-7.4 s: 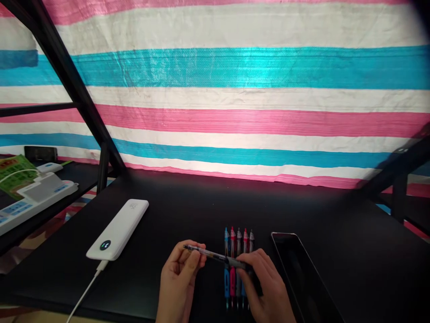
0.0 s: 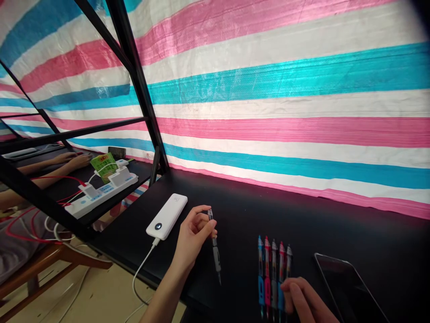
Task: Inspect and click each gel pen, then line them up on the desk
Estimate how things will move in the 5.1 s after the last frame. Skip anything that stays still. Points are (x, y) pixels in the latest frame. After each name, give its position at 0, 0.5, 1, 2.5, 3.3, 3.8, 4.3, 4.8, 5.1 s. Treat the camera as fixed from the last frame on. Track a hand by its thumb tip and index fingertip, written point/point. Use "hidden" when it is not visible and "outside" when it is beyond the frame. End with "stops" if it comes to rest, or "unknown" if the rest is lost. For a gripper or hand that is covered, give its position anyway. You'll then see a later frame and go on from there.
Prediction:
gray gel pen: (215, 246) (203, 245) (200, 240) stops
blue gel pen: (261, 275) (261, 275) (261, 275) (252, 270) (259, 269) (255, 271) stops
left hand: (216, 220)/(210, 210) (209, 225)/(208, 213) (234, 253)/(248, 253) (243, 259)/(251, 274) (240, 255)/(234, 252) (241, 255)/(234, 251) (236, 255)/(231, 250) stops

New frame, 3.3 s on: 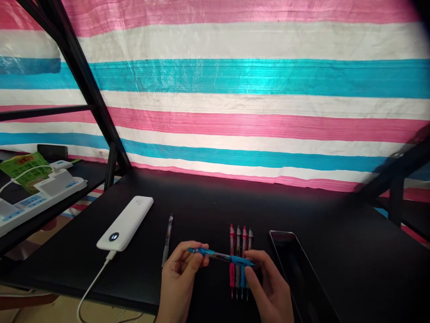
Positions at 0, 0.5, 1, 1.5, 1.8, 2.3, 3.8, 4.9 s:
left hand: (203, 250)/(199, 247) (203, 250)/(199, 247) (200, 250)/(197, 247) (200, 249)/(196, 246) (200, 249)/(195, 245) (193, 245)/(190, 244) (203, 249)/(200, 248) (199, 247)/(195, 246)
right hand: (249, 261)/(244, 259) (252, 259)/(249, 284) (251, 260)/(245, 274) (252, 259)/(246, 266) (253, 261)/(250, 264) (275, 266)/(274, 266) unknown

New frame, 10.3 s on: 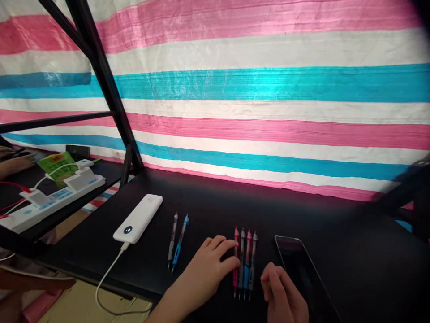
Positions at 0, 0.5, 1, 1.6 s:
pink gel pen: (236, 260) (229, 262) (225, 258) (230, 259)
left hand: (228, 266)/(238, 268) (223, 252)/(229, 255) (218, 255)/(232, 258) (214, 251)/(212, 233)

